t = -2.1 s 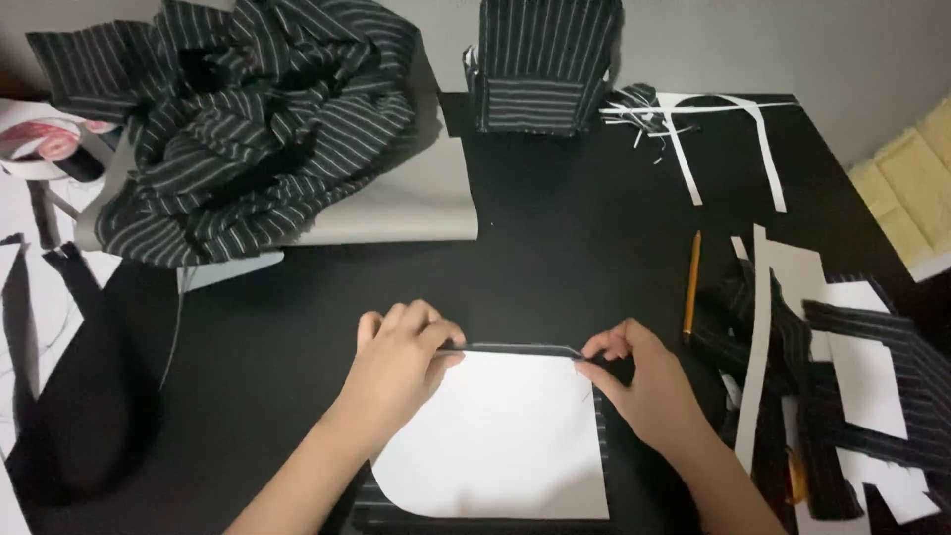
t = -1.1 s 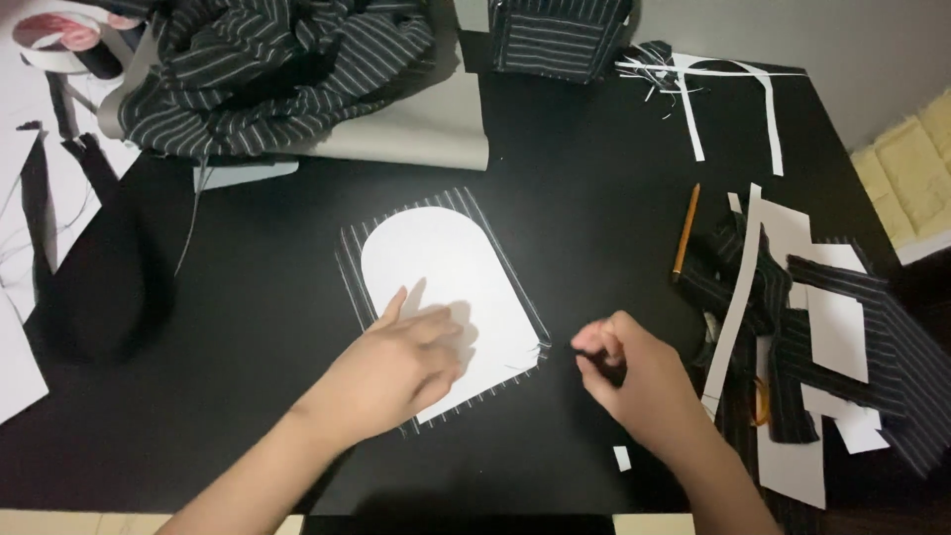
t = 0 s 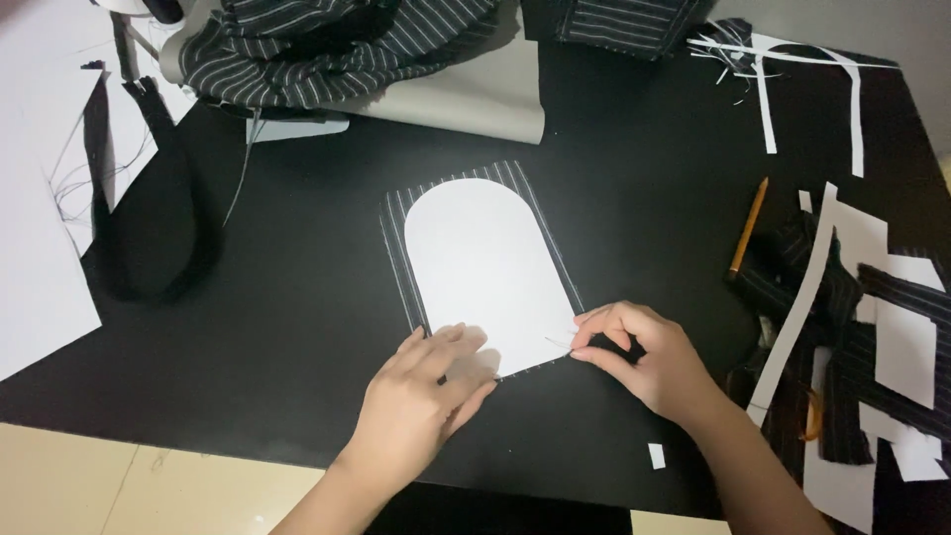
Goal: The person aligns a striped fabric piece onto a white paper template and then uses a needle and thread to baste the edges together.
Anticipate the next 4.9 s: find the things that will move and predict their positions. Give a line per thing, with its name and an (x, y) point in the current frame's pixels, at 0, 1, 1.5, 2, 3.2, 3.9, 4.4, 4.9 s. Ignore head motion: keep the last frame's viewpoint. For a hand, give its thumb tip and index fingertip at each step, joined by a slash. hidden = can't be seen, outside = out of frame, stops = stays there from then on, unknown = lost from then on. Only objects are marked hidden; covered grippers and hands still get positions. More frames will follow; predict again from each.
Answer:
left hand: (487, 386)/(491, 361) (479, 416)/(473, 380) (470, 383)/(467, 379) (432, 388)/(476, 375) (38, 499)/(3, 529) (512, 419)/(503, 367) (499, 392)/(498, 381) (498, 381)/(498, 371)
right hand: (581, 354)/(627, 356) (576, 351)/(584, 343) (575, 350)/(588, 341) (574, 350)/(592, 344) (580, 350)/(613, 346) (578, 356)/(592, 354) (578, 357)/(598, 350) (578, 350)/(622, 350)

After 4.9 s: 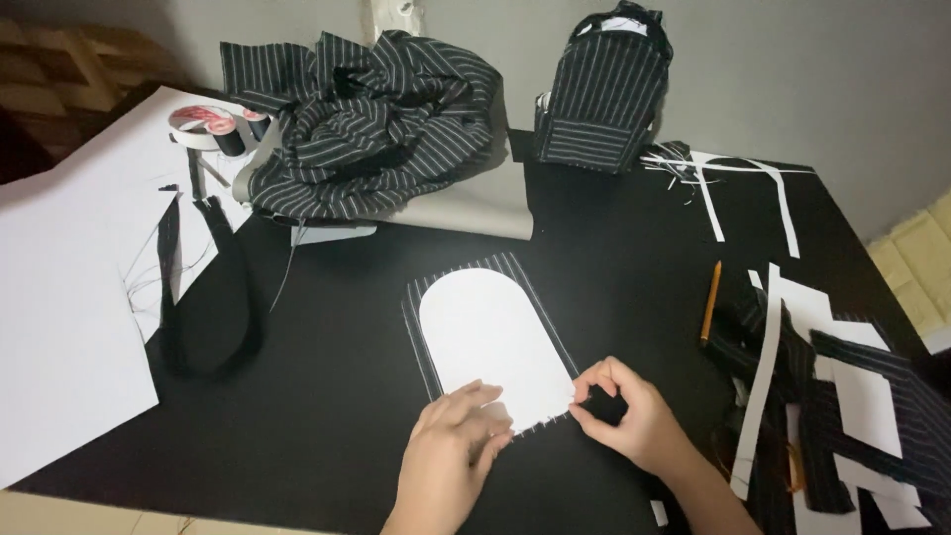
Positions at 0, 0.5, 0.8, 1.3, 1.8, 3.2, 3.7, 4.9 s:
left hand: (509, 439)/(509, 430) (504, 437)/(507, 426) (505, 438)/(505, 427) (507, 434)/(505, 424) (505, 435)/(504, 424) (482, 460)/(486, 433) (480, 446)/(480, 436) (502, 428)/(492, 434)
right hand: (576, 409)/(612, 404) (573, 409)/(612, 403) (573, 410)/(611, 402) (594, 414)/(628, 415) (581, 413)/(625, 403) (577, 417)/(622, 399) (569, 422)/(612, 400) (560, 435)/(561, 416)

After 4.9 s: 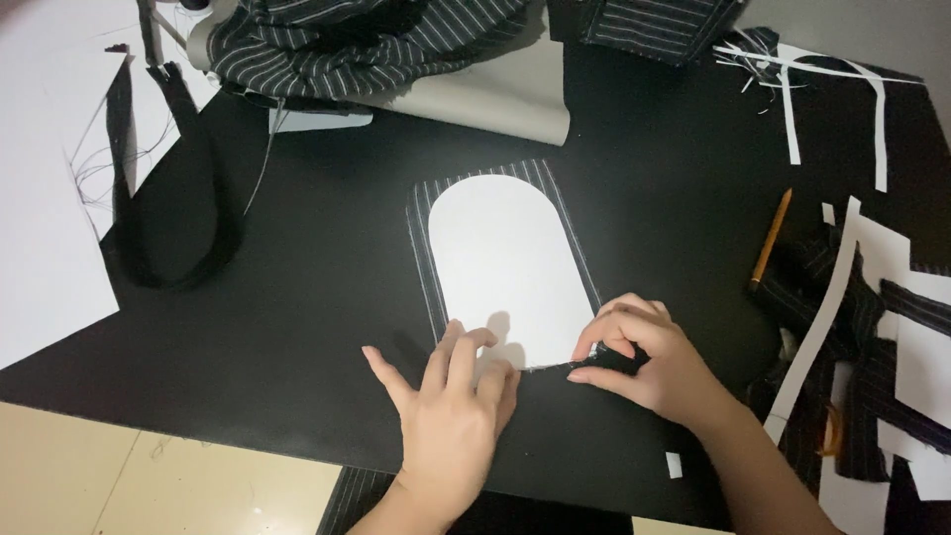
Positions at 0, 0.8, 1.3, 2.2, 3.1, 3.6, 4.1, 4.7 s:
striped fabric piece with white arched paper template: (505, 272) (505, 271) (508, 272) (506, 271) (515, 284) (511, 316) (514, 321) (507, 316)
sewing needle with thread: hidden hidden hidden (639, 274) (645, 311) (637, 353) (629, 357) (626, 354)
left hand: (509, 370)/(497, 377) (501, 367)/(489, 380) (508, 371)/(486, 378) (503, 378)/(485, 357) (475, 358)/(463, 355) (513, 426)/(529, 421) (513, 409)/(524, 403) (512, 403)/(529, 405)
right hand: (574, 381)/(578, 361) (588, 350)/(640, 341) (597, 357)/(649, 340) (583, 360)/(622, 308) (598, 382)/(614, 330) (596, 409)/(622, 389) (594, 416)/(584, 386) (586, 412)/(606, 388)

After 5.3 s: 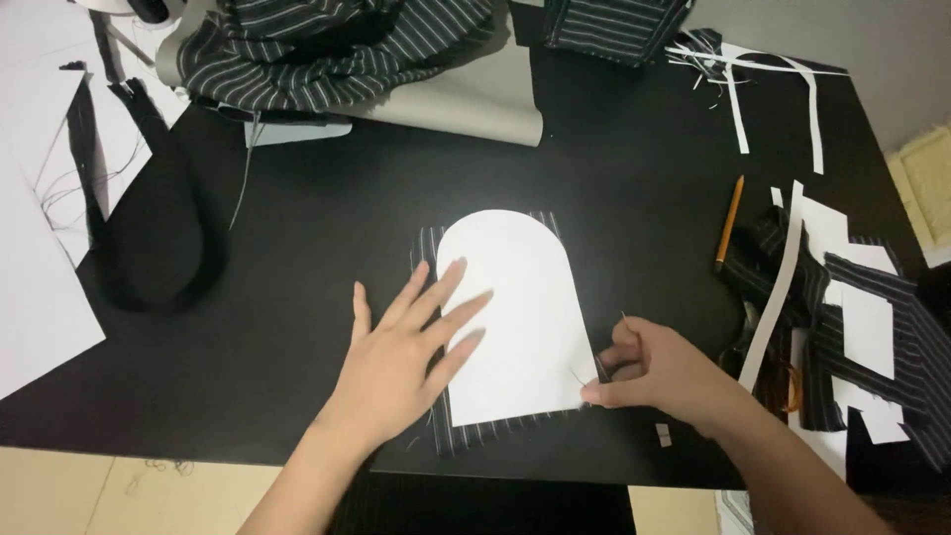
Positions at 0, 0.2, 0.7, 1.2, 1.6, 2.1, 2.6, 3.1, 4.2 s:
left hand: (478, 344)/(492, 295) (477, 355)/(480, 313) (422, 307)/(421, 260) (417, 299)/(418, 252) (417, 299)/(418, 252) (497, 383)/(519, 336) (524, 443)/(513, 419) (519, 425)/(511, 420) (560, 422)/(560, 409)
right hand: (586, 397)/(634, 358) (597, 371)/(644, 365) (546, 359)/(601, 367) (543, 370)/(586, 363) (542, 369)/(583, 362) (612, 359)/(606, 343) (582, 426)/(627, 423) (579, 423)/(631, 410) (571, 411)/(582, 401)

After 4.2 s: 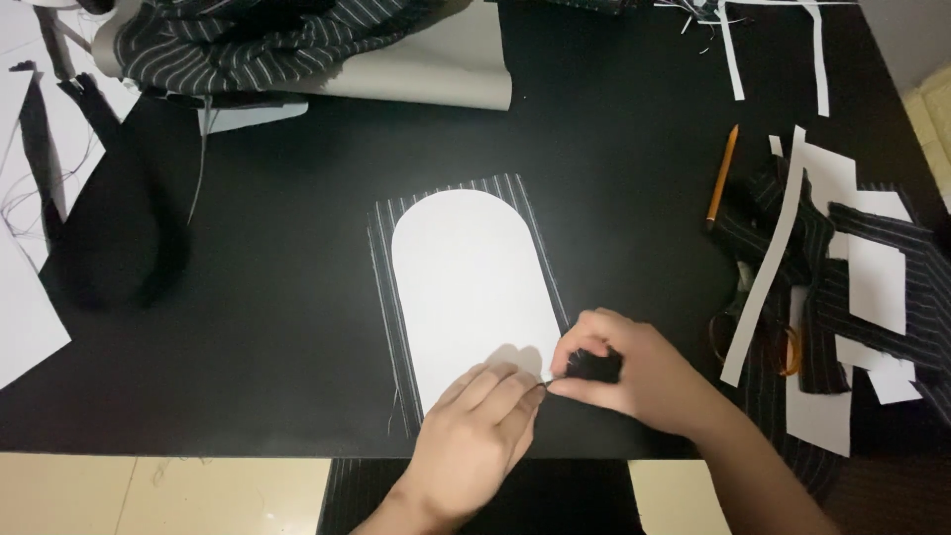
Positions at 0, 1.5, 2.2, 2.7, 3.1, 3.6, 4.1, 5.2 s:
striped fabric piece with white arched paper template: (468, 300) (470, 296) (481, 303) (492, 270) (542, 393) (699, 531) outside outside
sewing needle with thread: hidden (619, 311) hidden hidden hidden (789, 331) (804, 474) (780, 491)
left hand: (539, 401)/(538, 388) (539, 391)/(532, 384) (553, 392)/(543, 390) (502, 353)/(492, 352) (495, 314)/(463, 335) (640, 441)/(561, 484) (668, 526)/(588, 498) (660, 534)/(596, 498)
right hand: (553, 388)/(563, 378) (563, 367)/(626, 356) (572, 361)/(626, 351) outside/(938, 263) outside (832, 376)/(792, 337) (858, 505)/(893, 517) (853, 510)/(882, 525)

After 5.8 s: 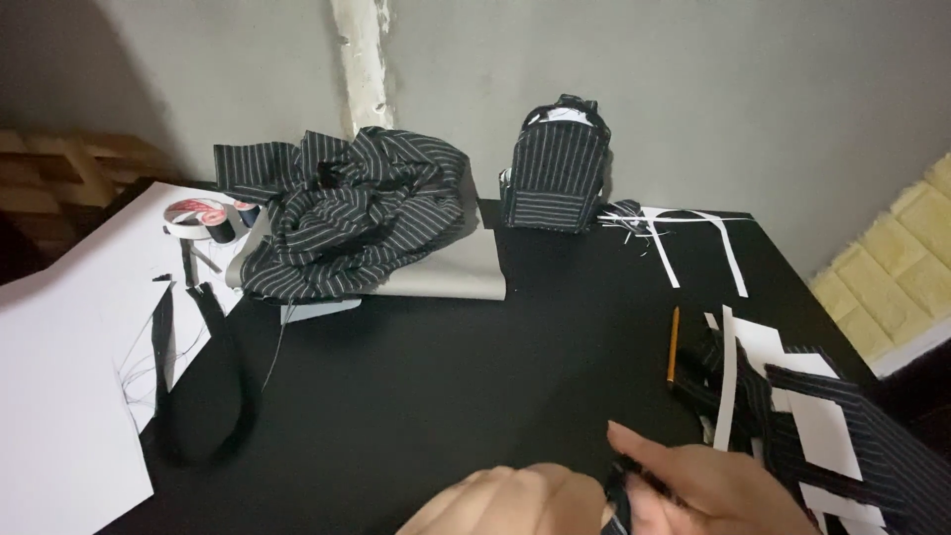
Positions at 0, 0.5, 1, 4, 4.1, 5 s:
striped fabric piece with white arched paper template: (618, 502) (614, 512) (628, 525) (577, 468) (563, 465) (579, 486)
sewing needle with thread: (624, 481) (629, 465) hidden hidden (658, 433) (610, 440)
left hand: (573, 475)/(568, 492) (579, 482)/(558, 492) (580, 523)/outside (378, 476)/(322, 503) (528, 449)/(505, 456) (545, 459)/(521, 464)
right hand: (608, 484)/(577, 424) (649, 469)/(661, 486) (722, 473)/(753, 499) (649, 464)/(653, 452) (732, 498)/(681, 422) (643, 527)/(625, 531)

